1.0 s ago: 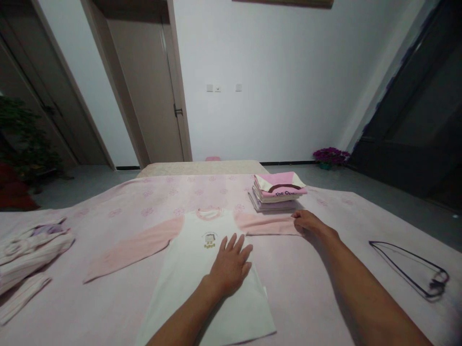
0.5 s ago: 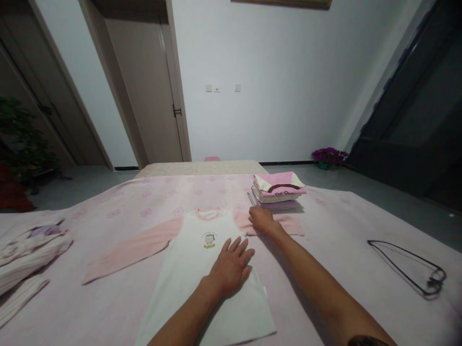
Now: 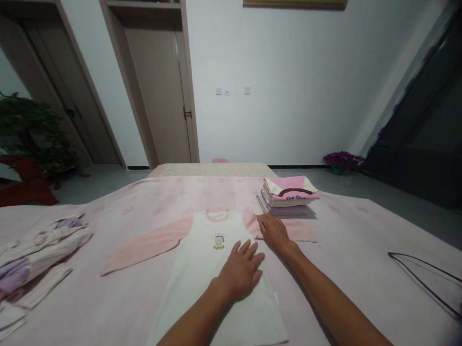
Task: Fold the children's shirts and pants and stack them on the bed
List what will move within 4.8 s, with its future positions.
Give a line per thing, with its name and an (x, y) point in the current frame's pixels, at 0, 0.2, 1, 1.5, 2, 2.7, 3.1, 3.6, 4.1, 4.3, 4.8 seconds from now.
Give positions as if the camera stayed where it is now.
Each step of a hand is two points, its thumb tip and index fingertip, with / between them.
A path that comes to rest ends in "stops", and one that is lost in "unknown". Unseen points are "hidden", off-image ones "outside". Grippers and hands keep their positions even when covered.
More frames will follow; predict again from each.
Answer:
left hand: (264, 273)/(266, 256) (262, 278)/(265, 258) (172, 239)/(176, 234) (229, 254)/(231, 238) (238, 256)/(244, 239) (263, 264)/(267, 254) (253, 270)/(260, 257) (135, 248)/(135, 244) (117, 248)/(118, 238) (131, 241)/(133, 232) (182, 236)/(185, 226)
right hand: (261, 222)/(259, 218) (270, 232)/(270, 221) (308, 227)/(314, 229) unknown

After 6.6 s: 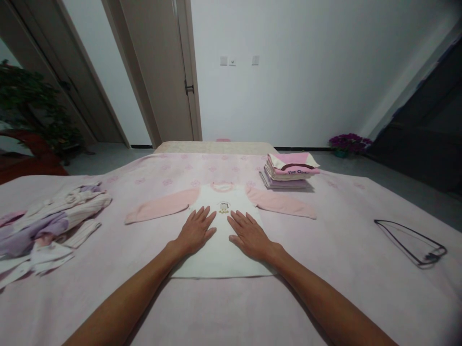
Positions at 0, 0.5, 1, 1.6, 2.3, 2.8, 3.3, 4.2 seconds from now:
left hand: (214, 228)/(215, 213) (209, 235)/(211, 219) (207, 237)/(211, 221) (195, 212)/(197, 208) (195, 204)/(194, 207) (191, 201)/(192, 205) (196, 204)/(196, 207) (192, 202)/(195, 199)

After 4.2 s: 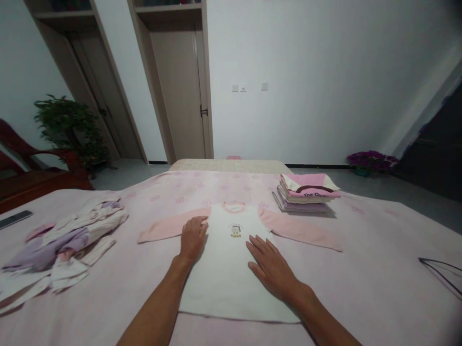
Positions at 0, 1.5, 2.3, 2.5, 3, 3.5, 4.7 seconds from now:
left hand: (203, 225)/(206, 221) (179, 227)/(176, 217) (221, 218)/(215, 209) (221, 218)/(215, 209) (249, 222)/(249, 214) (271, 226)/(262, 214) unknown
right hand: (251, 264)/(247, 245) (250, 263)/(246, 245) (261, 243)/(256, 237) (267, 227)/(264, 218) (323, 230)/(324, 226) (338, 234)/(337, 233) (312, 236)/(317, 226)

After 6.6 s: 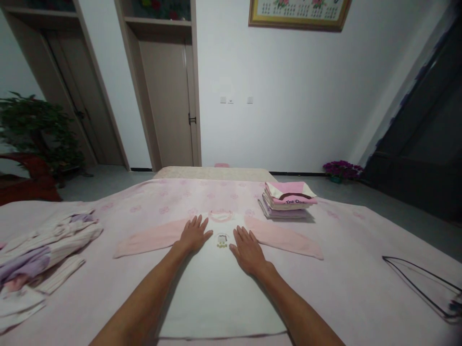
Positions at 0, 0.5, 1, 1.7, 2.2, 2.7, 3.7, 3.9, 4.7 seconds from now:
left hand: (211, 231)/(208, 220) (164, 229)/(160, 221) (177, 231)/(179, 228) (192, 237)/(192, 241) (187, 235)/(188, 236) (191, 237)/(192, 240) (131, 239)/(120, 241) (145, 231)/(139, 231) (172, 273)/(165, 280)

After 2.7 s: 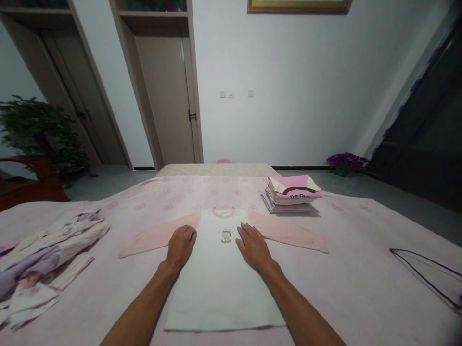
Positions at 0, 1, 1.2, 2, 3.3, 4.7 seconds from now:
white child's shirt with pink sleeves: (224, 260) (225, 259) (225, 260) (222, 262) (235, 263) (237, 256)
left hand: (195, 233)/(196, 237) (137, 236)/(126, 239) (149, 229)/(144, 229) (178, 269)/(171, 276) (203, 233)/(206, 229) (209, 220)/(210, 213)
right hand: (239, 240)/(238, 229) (239, 240)/(238, 229) (239, 240)/(237, 229) (218, 228)/(216, 224) (235, 220)/(227, 216) (215, 281)/(211, 281)

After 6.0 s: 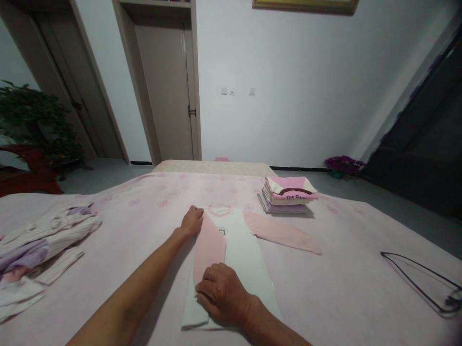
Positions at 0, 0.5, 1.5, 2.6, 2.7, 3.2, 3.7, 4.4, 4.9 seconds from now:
right hand: (198, 297)/(202, 297) (204, 312)/(206, 313) (247, 263)/(242, 263) (263, 250)/(255, 246) (278, 240)/(271, 233) (305, 235)/(307, 235) (252, 187)/(252, 182) (221, 194)/(221, 183) (241, 250)/(241, 240)

